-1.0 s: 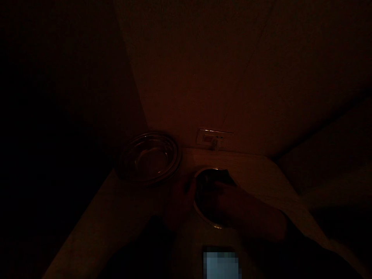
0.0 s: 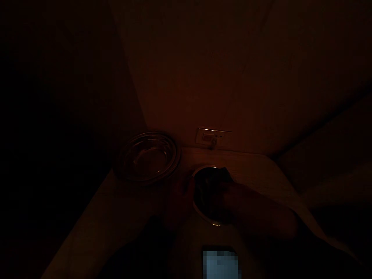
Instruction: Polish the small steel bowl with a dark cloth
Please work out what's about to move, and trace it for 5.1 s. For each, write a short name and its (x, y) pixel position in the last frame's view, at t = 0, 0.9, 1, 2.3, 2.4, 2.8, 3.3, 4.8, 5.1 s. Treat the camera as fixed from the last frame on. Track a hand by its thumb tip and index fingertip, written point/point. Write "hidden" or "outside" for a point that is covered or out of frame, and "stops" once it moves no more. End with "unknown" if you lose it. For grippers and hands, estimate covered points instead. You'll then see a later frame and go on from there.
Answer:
right hand: (219, 210)/(212, 216) (212, 203)/(203, 204) (216, 208)/(210, 215) (219, 217)/(213, 220) (217, 217)/(210, 219) (214, 195)/(210, 194) (214, 211)/(208, 215) (219, 214)/(212, 221) (211, 198)/(201, 196)

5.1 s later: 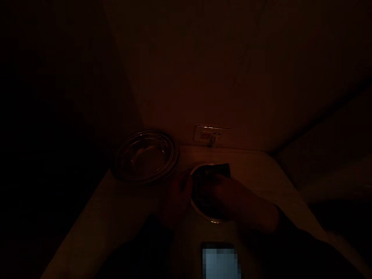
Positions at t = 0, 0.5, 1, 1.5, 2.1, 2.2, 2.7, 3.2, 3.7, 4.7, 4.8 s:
dark cloth: (209, 182) (211, 181) (209, 191) (214, 181) (211, 191) (209, 190) (214, 180) (209, 185) (208, 188) (210, 192) (209, 192)
right hand: (210, 196)/(200, 194) (211, 194)/(201, 194) (217, 214)/(207, 218) (212, 192)/(204, 189) (218, 213)/(210, 216) (217, 212)/(206, 217) (210, 190)/(205, 187) (211, 202)/(200, 202) (209, 204)/(197, 201) (219, 212)/(212, 216) (217, 212)/(210, 216)

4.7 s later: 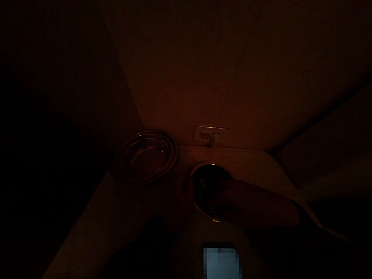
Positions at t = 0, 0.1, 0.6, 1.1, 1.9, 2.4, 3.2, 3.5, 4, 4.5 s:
dark cloth: (211, 191) (210, 191) (212, 180) (210, 191) (213, 182) (208, 189) (206, 193) (208, 197) (209, 200) (209, 200)
left hand: (192, 176)/(195, 166) (192, 176)/(194, 166) (192, 176)/(197, 167) (191, 175)/(194, 169) (192, 178)/(195, 175) (191, 174)/(195, 170) (191, 174)/(195, 170) (191, 174)/(197, 170) (193, 174)/(198, 171) (193, 175)/(200, 170)
right hand: (220, 212)/(213, 216) (219, 212)/(211, 216) (212, 190)/(204, 186) (217, 211)/(211, 216) (213, 191)/(207, 187) (211, 206)/(200, 206) (204, 207)/(198, 205) (215, 222)/(200, 207) (214, 220)/(205, 215) (211, 223)/(205, 217)

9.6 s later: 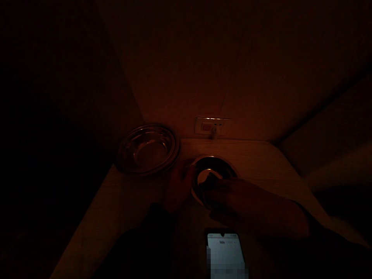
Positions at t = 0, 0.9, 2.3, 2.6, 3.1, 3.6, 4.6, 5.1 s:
right hand: (214, 215)/(206, 205) (214, 221)/(205, 206) (207, 210)/(203, 199) (218, 215)/(209, 205) (221, 217)/(212, 209) (220, 217)/(210, 209) (208, 208)/(202, 194) (209, 206)/(201, 198)

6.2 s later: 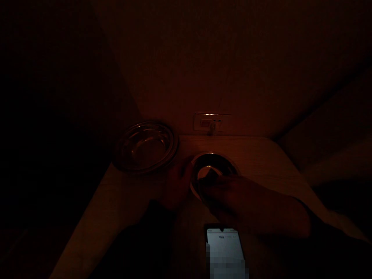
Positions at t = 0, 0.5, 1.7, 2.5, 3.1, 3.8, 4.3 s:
right hand: (215, 209)/(206, 200) (212, 210)/(202, 198) (207, 212)/(198, 197) (212, 207)/(202, 196) (214, 210)/(205, 199) (221, 215)/(211, 205) (207, 209)/(201, 198)

